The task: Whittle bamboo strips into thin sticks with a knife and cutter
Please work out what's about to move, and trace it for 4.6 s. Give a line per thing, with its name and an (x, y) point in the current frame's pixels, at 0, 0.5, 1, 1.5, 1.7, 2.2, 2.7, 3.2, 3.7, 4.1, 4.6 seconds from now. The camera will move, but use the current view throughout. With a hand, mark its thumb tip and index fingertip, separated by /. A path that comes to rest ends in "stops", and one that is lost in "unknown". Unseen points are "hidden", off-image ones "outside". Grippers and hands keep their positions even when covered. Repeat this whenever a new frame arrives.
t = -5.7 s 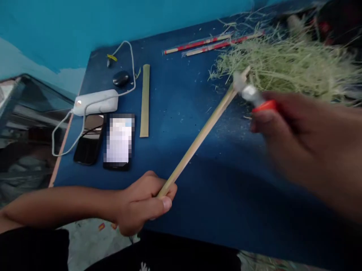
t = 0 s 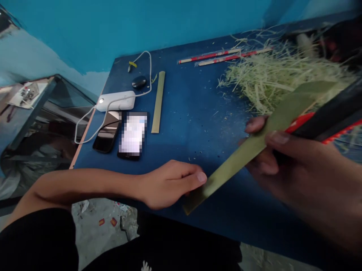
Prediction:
pale flat bamboo strip: (249, 149) (190, 129) (197, 124) (199, 126) (198, 126) (197, 135) (196, 136) (199, 138) (198, 139) (199, 139) (211, 145)
orange and black utility knife: hidden (213, 162) (226, 155) (236, 137) (219, 154) (216, 159) (232, 138) (253, 121) (258, 115) (268, 110) hidden
left hand: (212, 175)/(206, 193) (187, 139)/(177, 162) (185, 145)/(177, 163) (189, 144)/(177, 165) (192, 146)/(177, 168) (192, 174)/(186, 174) (188, 176)/(184, 174) (187, 181)/(184, 178) (187, 182)/(183, 178) (191, 179)/(185, 177) (198, 192)/(206, 180)

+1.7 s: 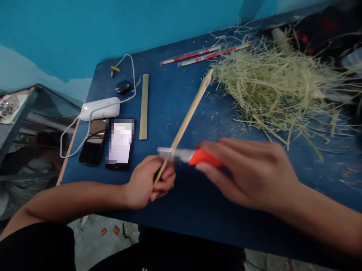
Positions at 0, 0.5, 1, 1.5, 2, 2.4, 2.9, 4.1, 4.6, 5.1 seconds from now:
pale flat bamboo strip: (181, 131) (180, 141) (180, 141) (183, 142) (182, 143) (184, 143) (196, 149) (191, 112) hidden hidden
orange and black utility knife: (204, 158) (202, 163) (215, 140) (233, 121) (237, 114) (246, 108) hidden hidden hidden hidden
left hand: (176, 152)/(164, 177) (178, 183)/(173, 182) (174, 185)/(171, 183) (174, 191)/(171, 187) (174, 191)/(171, 187) (178, 188)/(172, 185) (186, 201)/(195, 185) unknown
right hand: (204, 156)/(202, 150) (203, 158)/(202, 152) (208, 150)/(209, 146) (221, 131)/(226, 133) (225, 122)/(224, 118) (236, 113)/(238, 109) unknown

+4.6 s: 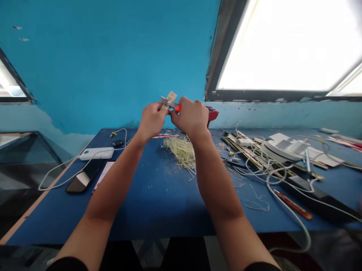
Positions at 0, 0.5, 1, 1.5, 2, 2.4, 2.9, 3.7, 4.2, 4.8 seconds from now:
pale flat bamboo strip: (169, 102) (164, 110) (145, 136) (151, 135) (160, 129) (159, 144) (160, 145) (160, 144) (159, 145) (158, 146)
orange and black utility knife: (179, 108) (177, 115) (190, 116) (172, 119) (185, 118) (176, 125) (173, 127) (174, 126) (175, 122) (181, 118)
left hand: (169, 104)/(170, 115) (168, 109)/(158, 126) (156, 115)/(154, 123) (164, 114)/(160, 124) (168, 125)/(160, 138) (164, 127)/(168, 127) (166, 123)/(167, 128) (170, 125)/(170, 132) unknown
right hand: (173, 111)/(178, 109) (177, 113)/(178, 114) (187, 116)/(190, 117) (172, 120)/(174, 120) (185, 120)/(187, 120) (173, 127)/(174, 127) (169, 127)/(170, 129) (172, 128)/(171, 129) (175, 122)/(175, 124) (175, 118)/(177, 122)

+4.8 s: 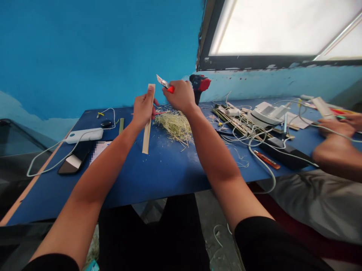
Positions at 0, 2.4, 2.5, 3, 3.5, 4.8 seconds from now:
pale flat bamboo strip: (148, 120) hidden (145, 123) (145, 116) (137, 111) (142, 95)
orange and black utility knife: (170, 88) (162, 99) (161, 100) (177, 85) (165, 93) (170, 93)
right hand: (164, 89)/(167, 94) (161, 98)/(163, 101) (161, 100)/(162, 102) (171, 88)/(173, 92) (164, 95)/(167, 95) (169, 93)/(171, 93)

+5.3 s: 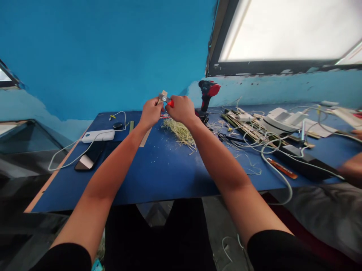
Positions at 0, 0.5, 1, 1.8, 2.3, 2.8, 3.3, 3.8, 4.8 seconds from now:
pale flat bamboo strip: (153, 119) (162, 103) (163, 103) (162, 93) (159, 91) (160, 93) (157, 99) (152, 126) hidden
orange and black utility knife: (171, 103) (175, 104) (178, 98) (187, 83) (175, 96) (176, 97) (176, 98) (173, 105) (174, 106)
left hand: (162, 103)/(162, 109) (163, 103)/(163, 110) (162, 103)/(163, 111) (166, 98)/(171, 96) (161, 88)/(166, 98) (170, 87)/(166, 102) (169, 95)/(158, 109) (169, 103)/(161, 112) unknown

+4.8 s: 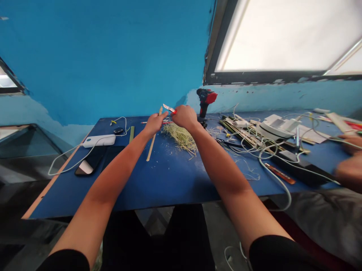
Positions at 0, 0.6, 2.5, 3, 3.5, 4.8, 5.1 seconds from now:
pale flat bamboo strip: hidden (153, 132) (155, 126) (155, 127) (168, 116) (168, 90) (158, 87)
orange and black utility knife: (174, 112) (171, 113) (171, 112) (172, 112) (186, 106) (175, 103) (169, 110)
right hand: (175, 115)/(176, 116) (171, 114)/(173, 115) (171, 114)/(172, 115) (171, 111)/(174, 114) (185, 109)/(187, 108) (164, 103)/(166, 92) (159, 110)/(164, 112)

